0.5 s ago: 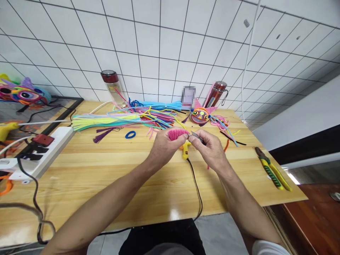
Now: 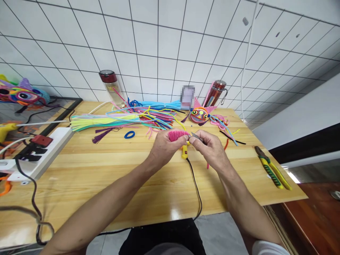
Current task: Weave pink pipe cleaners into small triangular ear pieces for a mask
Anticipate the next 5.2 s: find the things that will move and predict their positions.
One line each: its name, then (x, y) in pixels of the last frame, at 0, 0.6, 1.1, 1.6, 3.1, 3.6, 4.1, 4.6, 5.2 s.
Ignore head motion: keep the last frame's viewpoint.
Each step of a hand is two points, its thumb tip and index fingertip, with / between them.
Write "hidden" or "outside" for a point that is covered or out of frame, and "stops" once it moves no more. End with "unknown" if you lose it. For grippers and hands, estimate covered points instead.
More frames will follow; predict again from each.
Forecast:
pink woven pipe-cleaner triangle: (177, 135) (176, 135) (176, 136) (176, 135) (177, 137) (177, 135) (180, 137) (184, 140) (189, 148)
left hand: (189, 137)/(189, 142) (187, 135)/(188, 142) (188, 135)/(186, 142) (189, 135)/(185, 145) (187, 138)/(187, 139) (190, 135)/(188, 141) (194, 139)/(194, 135) (192, 139)/(191, 138) (191, 140)/(190, 144)
right hand: (190, 138)/(197, 147) (189, 137)/(192, 146) (188, 137)/(192, 146) (189, 136)/(190, 144) (188, 137)/(191, 146) (191, 136)/(193, 146) (193, 135)/(194, 139) (193, 137)/(194, 139) (193, 140)/(200, 146)

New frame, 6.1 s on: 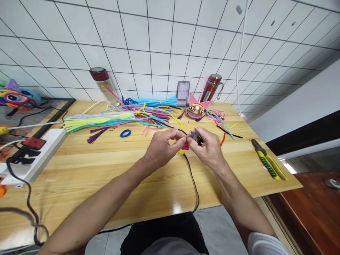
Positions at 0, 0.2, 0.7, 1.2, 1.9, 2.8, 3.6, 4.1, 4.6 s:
pink woven pipe-cleaner triangle: (185, 145) (185, 144) (181, 142) (168, 154) (161, 158) (159, 157) (158, 156) (160, 161) (162, 162)
small black thread snips: (197, 137) (196, 137) (200, 132) (198, 128) (188, 135) (186, 137) (169, 146) (169, 152) (171, 150)
left hand: (185, 139)/(186, 145) (184, 138)/(186, 143) (188, 135)/(185, 139) (174, 149)/(167, 149) (169, 184)/(166, 158) (168, 176)/(160, 150) (157, 157)/(156, 155) (159, 162)/(158, 162) (161, 158)/(160, 160)
right hand: (189, 138)/(196, 143) (188, 137)/(196, 143) (188, 133)/(189, 137) (188, 130)/(187, 129) (179, 137)/(180, 137) (178, 138)/(179, 139) (165, 148)/(167, 149) (160, 156)/(165, 157) (161, 156)/(166, 158)

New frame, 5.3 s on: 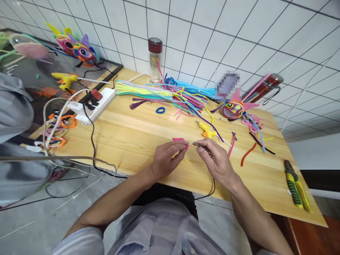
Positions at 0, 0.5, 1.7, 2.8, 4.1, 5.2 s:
pink woven pipe-cleaner triangle: (180, 142) (185, 147) (165, 143) stops
small black thread snips: (202, 147) (243, 159) hidden hidden (261, 172) (261, 172)
yellow and green pliers: (295, 185) (295, 185) (264, 171) (176, 132) (169, 126) (178, 124)
left hand: (186, 148)/(187, 149) (184, 148)/(187, 150) (169, 154)/(172, 145) stops
right hand: (197, 148)/(193, 147) (239, 159)/(234, 157) (267, 172)/(245, 171) (183, 131)/(184, 107) (172, 119)/(173, 125) (182, 116)/(182, 119)

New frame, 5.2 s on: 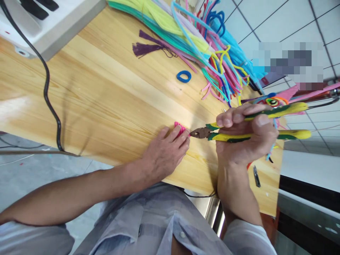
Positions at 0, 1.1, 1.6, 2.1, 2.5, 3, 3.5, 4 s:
pink woven pipe-cleaner triangle: (180, 129) (181, 129) (185, 133) (193, 124) (197, 118) (235, 136) (224, 132) (224, 130)
yellow and green pliers: (242, 127) (256, 133) (330, 203) (293, 181) (274, 172) (291, 197) stops
left hand: (183, 149)/(188, 137) (184, 149)/(189, 136) (183, 138)/(184, 134) (199, 114)/(197, 123) (202, 111)/(202, 110) (252, 140)/(233, 128) (238, 123)/(224, 124) (234, 125)/(220, 124)
right hand: (254, 113)/(248, 117) (274, 119)/(262, 123) outside (273, 173)/(289, 184) (263, 166)/(276, 172) (236, 143)/(232, 136) (224, 134)/(218, 136) (223, 131)/(217, 131)

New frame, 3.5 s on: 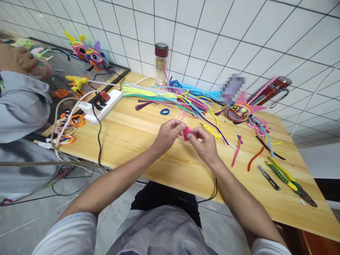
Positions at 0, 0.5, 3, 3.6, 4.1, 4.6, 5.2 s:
pink woven pipe-cleaner triangle: (186, 132) (190, 133) (158, 112) (154, 110) (155, 109) (155, 110) (165, 115)
left hand: (187, 125)/(185, 128) (189, 127)/(187, 130) (156, 115)/(155, 114) (152, 114)/(151, 115) (152, 114)/(151, 113) (151, 115)/(151, 114) (162, 118)/(160, 119)

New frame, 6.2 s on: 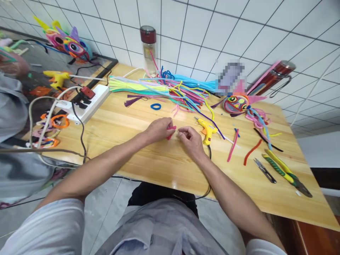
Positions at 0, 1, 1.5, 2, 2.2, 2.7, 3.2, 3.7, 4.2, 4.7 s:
pink woven pipe-cleaner triangle: (172, 132) (176, 134) (175, 135) (176, 132) (177, 130) (178, 124) (176, 125) (174, 133) stops
left hand: (175, 130)/(171, 130) (184, 126)/(178, 129) (183, 128)/(177, 131) (181, 124)/(177, 129) (182, 124)/(178, 128) (182, 125)/(177, 128) (179, 125)/(175, 125) (176, 137)/(179, 130) (174, 125)/(175, 122) (170, 122)/(173, 123)
right hand: (179, 133)/(178, 131) (179, 133)/(180, 137) (179, 133)/(179, 135) (178, 132)/(179, 135) (180, 130)/(181, 134) (181, 129)/(182, 135) (181, 130)/(183, 132) (196, 119)/(197, 120) (206, 103)/(203, 104) (201, 103)/(201, 102)

